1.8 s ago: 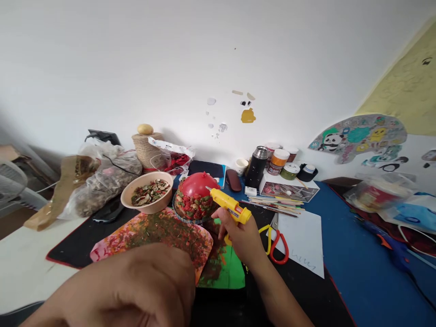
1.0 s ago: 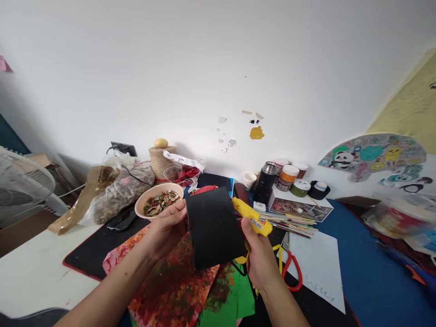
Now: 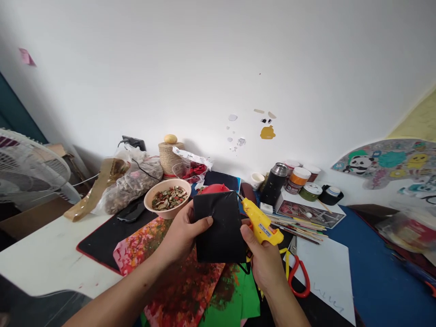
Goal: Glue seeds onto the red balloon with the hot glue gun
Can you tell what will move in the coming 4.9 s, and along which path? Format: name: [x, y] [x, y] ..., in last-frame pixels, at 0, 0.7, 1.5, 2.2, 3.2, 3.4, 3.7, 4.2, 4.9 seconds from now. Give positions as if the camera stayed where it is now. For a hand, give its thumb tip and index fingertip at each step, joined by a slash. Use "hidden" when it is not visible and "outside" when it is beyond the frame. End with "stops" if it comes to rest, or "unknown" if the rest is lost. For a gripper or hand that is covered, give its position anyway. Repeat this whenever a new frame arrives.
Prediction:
yellow hot glue gun: [260, 223] [256, 223] [252, 224] [256, 225] [268, 218] [267, 222] [267, 229] [265, 231] [268, 226]
black square tray: [219, 227] [216, 228] [213, 228] [213, 227] [231, 217] [231, 215] [228, 216] [225, 220] [229, 217]
left hand: [217, 218]/[214, 204] [218, 224]/[212, 202] [213, 221]/[210, 203] [207, 221]/[208, 201] [201, 212]/[216, 202] [206, 208]/[210, 201] [211, 211]/[211, 214] [207, 212]/[203, 224] [212, 210]/[205, 220]
right hand: [240, 226]/[239, 222] [237, 225]/[236, 223] [235, 223]/[234, 225] [241, 221]/[236, 219] [251, 216]/[250, 208] unknown

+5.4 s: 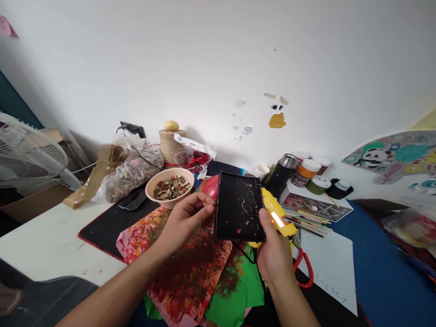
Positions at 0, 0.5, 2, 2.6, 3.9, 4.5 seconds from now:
yellow hot glue gun: [275, 213] [269, 215] [260, 213] [261, 215] [273, 220] [254, 274]
black square tray: [239, 207] [237, 212] [226, 208] [223, 207] [198, 275] [252, 165]
left hand: [217, 205]/[212, 208] [219, 212]/[213, 214] [212, 201]/[214, 199] [208, 200]/[204, 213] [206, 249]/[217, 250] [242, 155]/[236, 161]
right hand: [262, 207]/[262, 196] [254, 207]/[253, 196] [244, 212]/[238, 214] [244, 214]/[240, 222] [258, 219]/[244, 213] [234, 268]/[227, 251]

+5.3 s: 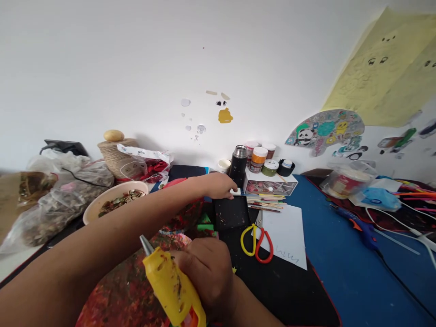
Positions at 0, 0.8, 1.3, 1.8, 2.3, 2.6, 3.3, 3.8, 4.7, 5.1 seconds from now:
yellow hot glue gun: [172, 289] [190, 268] [183, 269] [177, 275] [171, 276] [169, 276] [214, 217] [209, 219] [209, 212] [211, 215]
black square tray: [231, 211] [217, 208] stops
small seed shell: hidden hidden hidden hidden hidden hidden hidden [186, 227] [171, 224] [177, 230]
left hand: [230, 197]/[233, 194] [105, 178]/[104, 193] [118, 206]/[120, 208] [117, 200]/[123, 199] [125, 210]/[125, 214] [125, 200]/[124, 205] [180, 216]/[185, 213] [186, 228]/[186, 225] [174, 228]/[176, 224] [179, 236]/[181, 232]
right hand: [168, 283]/[159, 266] [175, 262]/[169, 259] [169, 264]/[164, 265] [165, 270]/[163, 272] [161, 274]/[160, 274] [160, 273]/[160, 277] [192, 219]/[192, 220] [185, 219]/[189, 224] [201, 214]/[189, 219] [205, 216]/[190, 218]

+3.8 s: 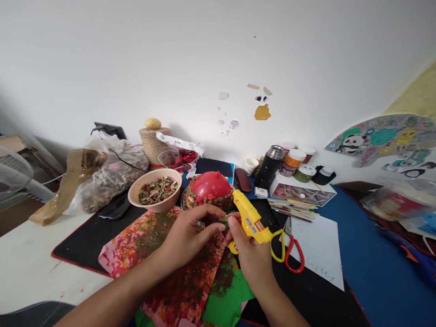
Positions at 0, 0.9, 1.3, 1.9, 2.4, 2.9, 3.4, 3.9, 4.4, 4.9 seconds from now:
yellow hot glue gun: [250, 218] [250, 212] [250, 215] [255, 214] [246, 218] [234, 227] [233, 230] stops
small seed shell: [225, 222] [214, 217] [220, 224] [223, 245] [198, 198] [194, 195] [200, 201] [200, 206] stops
left hand: [227, 223]/[224, 220] [218, 222]/[216, 217] [224, 230]/[222, 226] [228, 254]/[225, 247] [199, 200]/[197, 198] [196, 195]/[192, 192] [204, 203]/[198, 199] [205, 208]/[200, 203] stops
right hand: [229, 214]/[226, 219] [246, 213]/[225, 214] [248, 215]/[224, 213] [254, 214]/[232, 210] [238, 219]/[222, 221] [221, 233]/[211, 236] [221, 236]/[212, 248] [217, 235]/[213, 252] [219, 236]/[217, 256] [218, 235]/[219, 257]

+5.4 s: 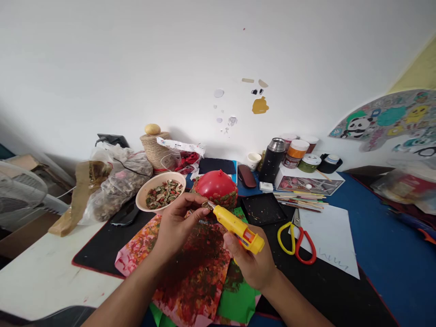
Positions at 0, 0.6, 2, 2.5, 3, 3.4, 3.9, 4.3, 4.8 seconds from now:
yellow hot glue gun: [237, 228] [237, 229] [235, 228] [234, 229] [229, 232] [256, 218] [252, 216] [247, 220] [242, 224]
small seed shell: [205, 205] [203, 203] [200, 201] [200, 201] [201, 200] [128, 174] [197, 193] [204, 196] [209, 195]
left hand: [209, 209]/[205, 203] [208, 207]/[201, 201] [203, 204]/[195, 199] [202, 203]/[196, 198] [203, 203]/[196, 199] [135, 173]/[127, 177] [197, 193]/[197, 193] [202, 195]/[203, 195] [206, 195]/[208, 195]
right hand: [225, 231]/[229, 253] [224, 231]/[229, 253] [223, 230]/[231, 254] [221, 232]/[233, 255] [218, 236]/[226, 255] [241, 220]/[233, 235] [241, 219]/[233, 239] [234, 223]/[225, 234] [228, 225]/[223, 240]

